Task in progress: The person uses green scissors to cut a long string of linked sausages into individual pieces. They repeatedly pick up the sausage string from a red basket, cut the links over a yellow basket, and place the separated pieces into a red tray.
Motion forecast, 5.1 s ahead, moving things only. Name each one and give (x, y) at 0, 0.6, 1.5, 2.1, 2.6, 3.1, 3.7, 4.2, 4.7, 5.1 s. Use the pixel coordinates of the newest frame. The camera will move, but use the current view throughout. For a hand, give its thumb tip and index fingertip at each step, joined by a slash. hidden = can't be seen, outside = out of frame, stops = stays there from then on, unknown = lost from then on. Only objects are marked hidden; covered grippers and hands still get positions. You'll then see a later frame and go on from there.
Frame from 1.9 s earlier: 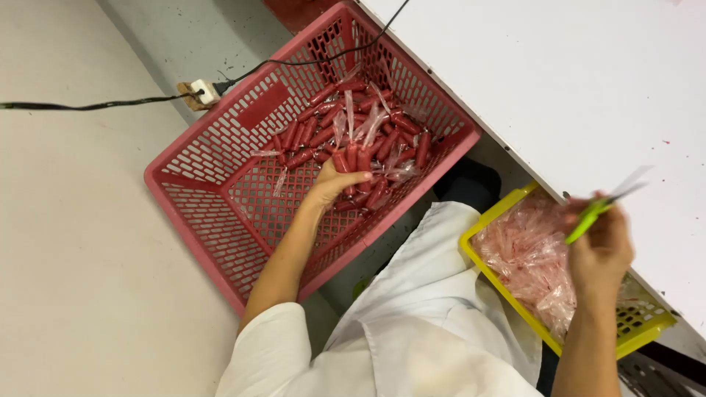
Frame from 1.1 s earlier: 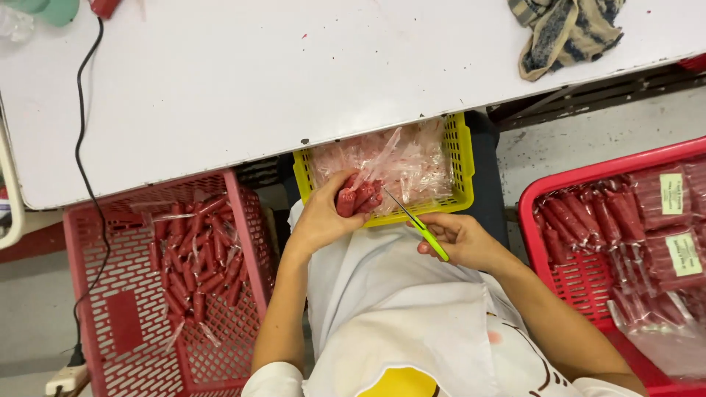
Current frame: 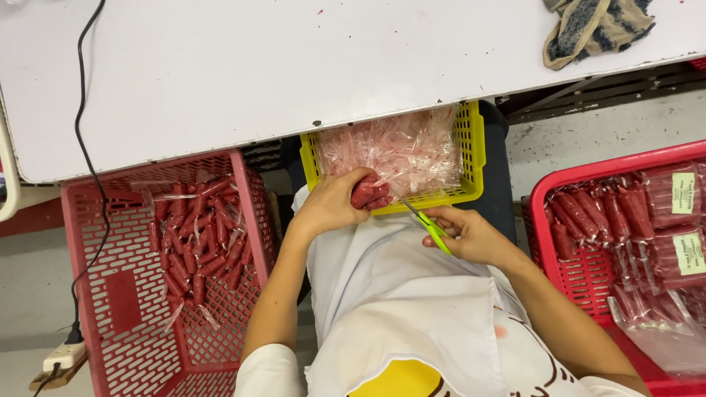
green-handled scissors: (428, 224) (435, 218) (430, 218) (510, 198) (596, 224) (497, 168) (354, 85) stops
bunch of red sausages: (370, 194) (380, 185) (392, 200) (491, 181) (594, 210) hidden hidden hidden hidden hidden
bunch of red sausages: hidden hidden hidden hidden hidden hidden hidden hidden (202, 289) (173, 258)
left hand: (368, 215)/(376, 176) (376, 206)/(380, 163) (385, 220)/(395, 179) (532, 209)/(500, 149) (438, 188)/(443, 164) (212, 276)/(214, 279) (218, 288)/(222, 277) (237, 278)/(228, 254) (223, 287)/(195, 288) (188, 260)/(160, 261)
right hand: (428, 242)/(422, 214) (434, 236)/(428, 206) (428, 232)/(421, 202) (504, 200)/(507, 188) (569, 221)/(617, 201) (512, 141)/(513, 137) (333, 93)/(342, 75) (334, 99)/(337, 84) (334, 99)/(339, 83) (333, 99)/(341, 79)

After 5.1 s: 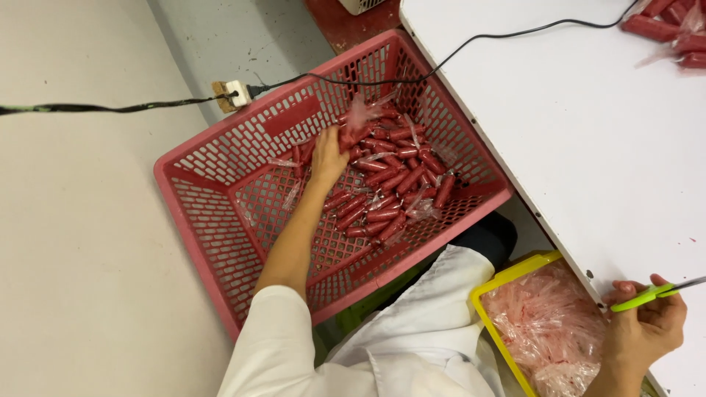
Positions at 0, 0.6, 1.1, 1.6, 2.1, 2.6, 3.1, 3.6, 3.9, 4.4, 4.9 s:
green-handled scissors: (655, 293) (576, 316) (539, 359) outside (526, 385) (510, 389) (516, 385) (516, 388) outside outside outside
bunch of red sausages: (346, 139) (357, 173) (520, 294) (546, 346) (530, 341) (527, 347) (521, 350) (517, 349) (529, 336) (530, 329) outside
left hand: (347, 153)/(339, 129) (370, 187)/(362, 165) (533, 335)/(550, 295) (553, 383)/(570, 353) (534, 372)/(553, 344) (528, 375)/(549, 355) (519, 378)/(537, 359) (514, 374)/(528, 357) (530, 365)/(553, 350) (537, 360)/(566, 345) outside
right hand: (630, 279)/(653, 281) (550, 319)/(566, 296) (517, 363)/(541, 339) outside/(534, 384) (507, 387)/(524, 367) (498, 395)/(514, 377) (502, 391)/(518, 372) (500, 396)/(517, 374) outside/(518, 395) outside/(524, 391) outside

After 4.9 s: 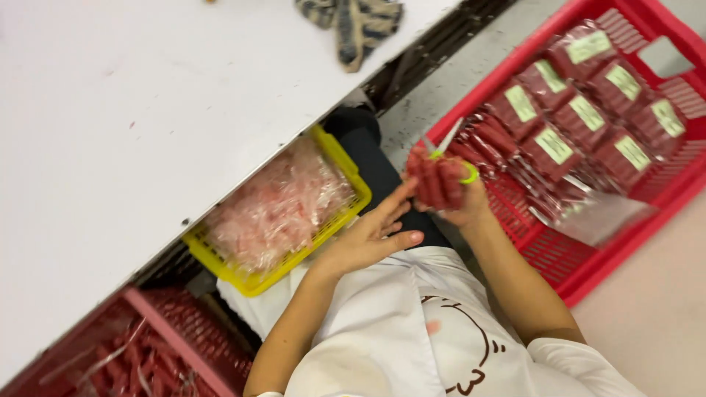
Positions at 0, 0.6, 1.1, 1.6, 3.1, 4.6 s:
green-handled scissors: (452, 158) (525, 195) (543, 207) (252, 137) (303, 197) (320, 246)
bunch of red sausages: (435, 180) (503, 203) (493, 208) stops
bunch of red sausages: hidden hidden hidden hidden outside (249, 245)
left hand: (421, 243)/(412, 181) (262, 241)/(263, 217) (257, 247)/(257, 233) (282, 260)/(270, 241) outside (268, 244)/(196, 226)
right hand: (434, 172)/(417, 158) (504, 201)/(521, 183) (550, 216)/(539, 205) (258, 158)/(247, 129) (321, 202)/(292, 191) (332, 266)/(311, 239)

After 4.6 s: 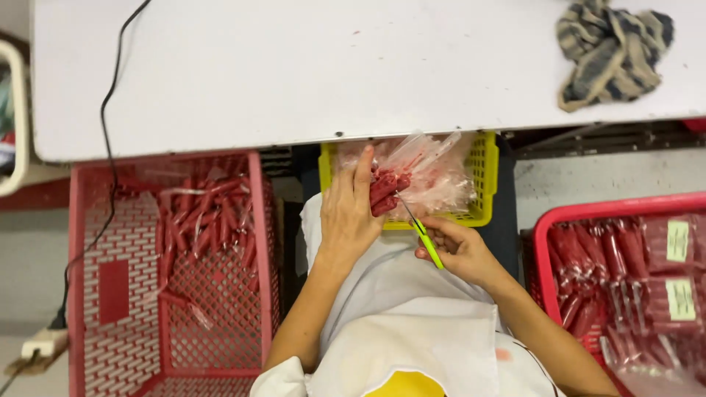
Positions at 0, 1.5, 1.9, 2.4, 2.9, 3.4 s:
green-handled scissors: (421, 233) (434, 240) (433, 235) (442, 236) (442, 269) (420, 233)
bunch of red sausages: (385, 191) (382, 204) (395, 215) (405, 224) (357, 180) (359, 185)
left hand: (391, 200)/(369, 147) (385, 213)/(374, 166) (392, 231)/(391, 168) (391, 218)/(414, 185) (390, 182)/(350, 152) (367, 174)/(355, 160)
right hand: (419, 255)/(418, 221) (433, 261)/(430, 232) (429, 251)/(427, 220) (440, 250)/(434, 226) (436, 288)/(430, 254) (412, 250)/(416, 221)

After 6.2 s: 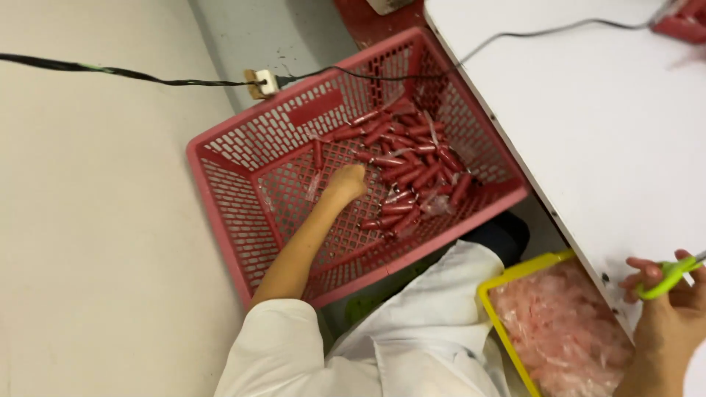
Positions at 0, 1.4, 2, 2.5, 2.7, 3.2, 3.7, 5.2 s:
green-handled scissors: (675, 273) (688, 259) (688, 259) (685, 258) (688, 257) (577, 321) outside (516, 391)
bunch of red sausages: hidden (380, 126) (355, 135) (379, 123) (379, 122) (426, 161) (567, 345) (543, 351)
left hand: (357, 180)/(359, 178) (383, 139)/(393, 115) (361, 156)/(362, 128) (373, 134)/(375, 115) (372, 138)/(373, 118) (428, 182)/(425, 150) (549, 364)/(569, 338) (526, 360)/(554, 350)
right hand: (654, 265)/(679, 259) (663, 246)/(679, 250) (665, 243)/(679, 248) (663, 243)/(677, 246) (665, 246)/(680, 247) (566, 327)/(584, 302) outside/(560, 387) outside/(527, 382)

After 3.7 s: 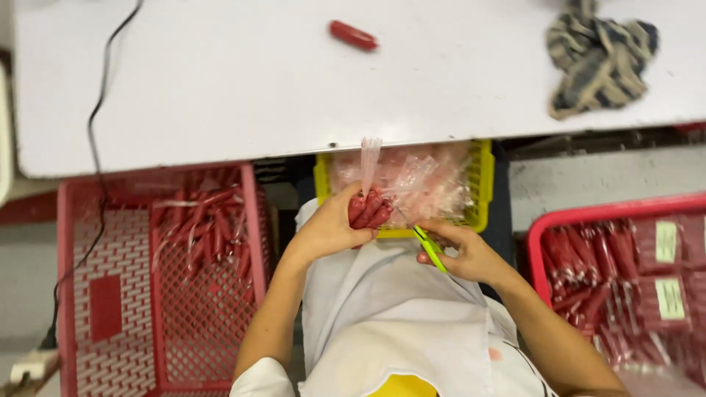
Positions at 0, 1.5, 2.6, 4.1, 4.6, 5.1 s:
green-handled scissors: (427, 244) (423, 244) (408, 224) hidden (430, 96) (373, 91)
bunch of red sausages: (370, 210) (387, 215) (355, 175) hidden hidden hidden
left hand: (375, 236)/(369, 201) (384, 238)/(394, 203) (352, 163)/(352, 155) (163, 230)/(158, 228) (230, 232)/(201, 245) (240, 250)/(228, 254)
right hand: (419, 258)/(414, 222) (423, 264)/(420, 231) (402, 245)/(401, 218) unknown

